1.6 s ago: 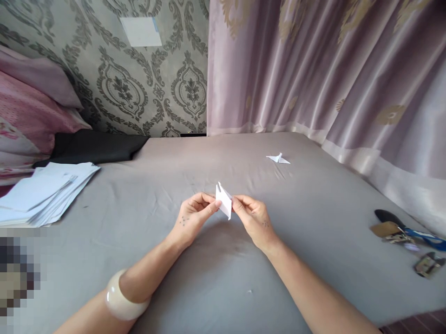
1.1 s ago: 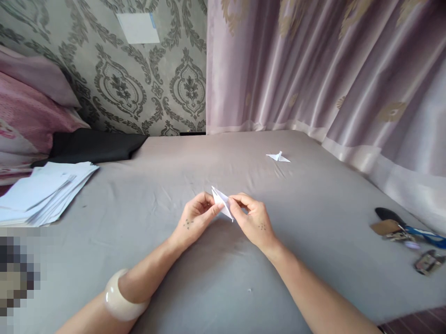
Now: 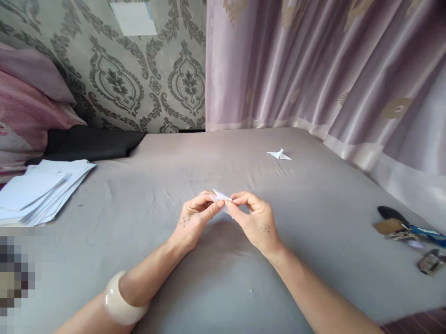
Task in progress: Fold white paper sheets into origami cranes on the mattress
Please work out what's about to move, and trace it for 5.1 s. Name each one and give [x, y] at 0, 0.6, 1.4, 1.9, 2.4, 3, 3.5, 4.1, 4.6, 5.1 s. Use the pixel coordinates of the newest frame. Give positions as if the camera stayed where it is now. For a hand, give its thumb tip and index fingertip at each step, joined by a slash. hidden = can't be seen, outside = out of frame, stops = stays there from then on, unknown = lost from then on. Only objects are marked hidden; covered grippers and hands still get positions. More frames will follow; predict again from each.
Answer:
partly folded white paper crane: [222, 198] [223, 203] [222, 208] [219, 216] [224, 211] stops
left hand: [225, 202]/[224, 207] [225, 204]/[224, 205] [225, 200]/[223, 210] [221, 201]/[210, 212] [226, 204]/[224, 217] [217, 205]/[218, 203] [214, 213]/[222, 210] [215, 206]/[217, 213] [217, 206]/[215, 212] [214, 206]/[217, 205]
right hand: [228, 203]/[232, 209] [228, 204]/[234, 209] [224, 206]/[226, 206] [222, 212]/[224, 212] [226, 207]/[227, 208] [228, 204]/[227, 202] [230, 213]/[222, 208] [228, 206]/[224, 209] stops

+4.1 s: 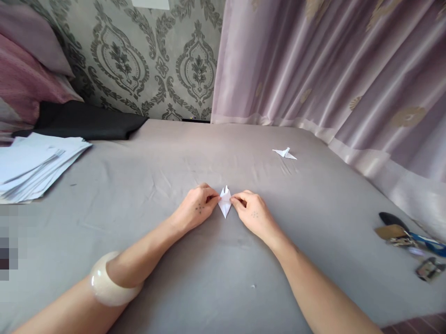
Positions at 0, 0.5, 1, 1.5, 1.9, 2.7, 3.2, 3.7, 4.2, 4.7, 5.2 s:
partly folded white paper crane: [225, 201] [225, 202] [225, 202] [225, 201] [226, 199] [225, 203] [224, 204] [227, 204] [225, 187] [227, 197] [224, 196]
left hand: [219, 197]/[220, 205] [221, 197]/[218, 203] [218, 198]/[220, 198] [215, 208]/[222, 210] [230, 212]/[225, 206] [230, 214]/[225, 206] [220, 200]/[219, 199] [223, 200]/[223, 201] [229, 192]/[225, 189] [220, 196]/[224, 198] [220, 202]/[220, 206]
right hand: [232, 199]/[227, 202] [231, 198]/[229, 203] [230, 198]/[231, 202] [239, 208]/[227, 206] [245, 206]/[232, 205] [244, 201]/[236, 194] [234, 203]/[227, 206] [237, 201]/[236, 182] [233, 193]/[230, 193] [238, 195]/[228, 195] [231, 204]/[227, 208]

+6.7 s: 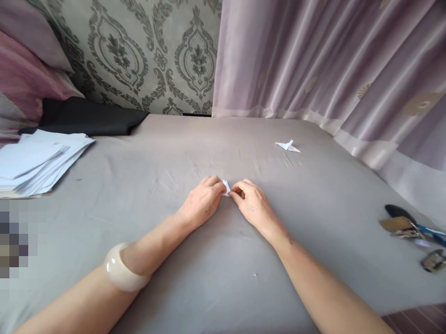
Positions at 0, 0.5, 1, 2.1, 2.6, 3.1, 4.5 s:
left hand: [219, 192]/[225, 194] [218, 206]/[222, 204] [217, 186]/[218, 189] [216, 193]/[219, 188] [219, 196]/[227, 193] [223, 190]/[226, 193] [229, 190]/[235, 188]
right hand: [231, 193]/[230, 195] [240, 204]/[228, 196] [249, 198]/[234, 186] [237, 199]/[229, 201] [232, 198]/[232, 192] [229, 193]/[225, 192] [247, 180]/[245, 188]

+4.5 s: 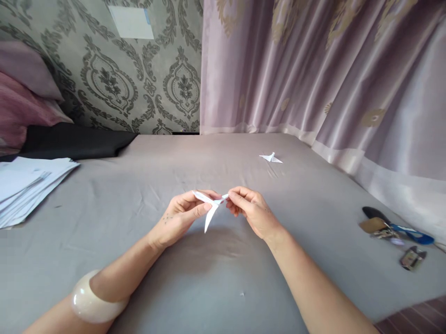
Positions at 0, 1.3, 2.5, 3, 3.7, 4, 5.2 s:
partly folded white paper crane: [213, 206] [221, 212] [212, 206] [213, 208] [212, 207] [213, 208] [214, 212]
left hand: [211, 205]/[217, 203] [214, 211]/[223, 212] [210, 205]/[211, 205] [210, 204]/[204, 212] [215, 203]/[216, 207] [215, 205]/[214, 210] [218, 205]/[220, 208]
right hand: [229, 194]/[227, 202] [234, 190]/[231, 194] [223, 205]/[220, 204] [221, 207]/[216, 207] [221, 206]/[216, 205] [221, 207]/[216, 204] [221, 202]/[222, 207]

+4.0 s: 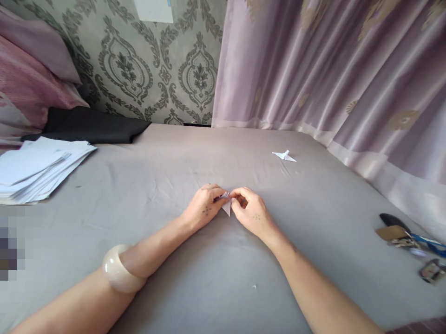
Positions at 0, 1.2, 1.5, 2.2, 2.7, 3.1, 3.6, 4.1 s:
left hand: [228, 198]/[227, 204] [232, 199]/[234, 202] [234, 199]/[234, 202] [234, 198]/[236, 201] [234, 198]/[237, 200] [235, 199]/[234, 201] [236, 194]/[232, 197] [232, 187]/[233, 191]
right hand: [235, 201]/[229, 198] [236, 196]/[236, 201] [237, 197]/[238, 202] [238, 195]/[239, 202] [236, 195]/[234, 200] [236, 198]/[239, 204] [240, 194]/[245, 203] [241, 190]/[238, 191]

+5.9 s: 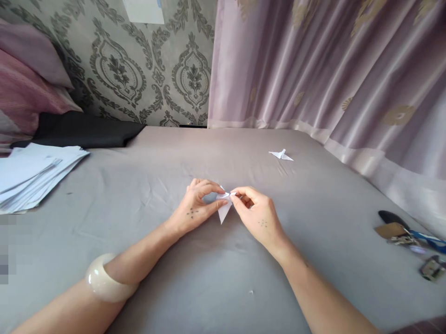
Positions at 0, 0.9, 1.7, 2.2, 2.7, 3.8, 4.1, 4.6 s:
partly folded white paper crane: [224, 205] [225, 203] [224, 206] [223, 206] [221, 206] [223, 203] [223, 205] [217, 197]
left hand: [227, 202]/[227, 197] [227, 202]/[228, 204] [227, 203]/[230, 203] [228, 200]/[228, 201] [227, 199]/[224, 201] [226, 197]/[224, 198] [226, 199]/[225, 199] [217, 192]/[212, 193]
right hand: [234, 197]/[230, 197] [232, 198]/[232, 207] [231, 199]/[235, 210] [231, 198]/[232, 206] [230, 200]/[232, 207] [232, 197]/[227, 198] [235, 197]/[230, 200] [236, 195]/[228, 190]

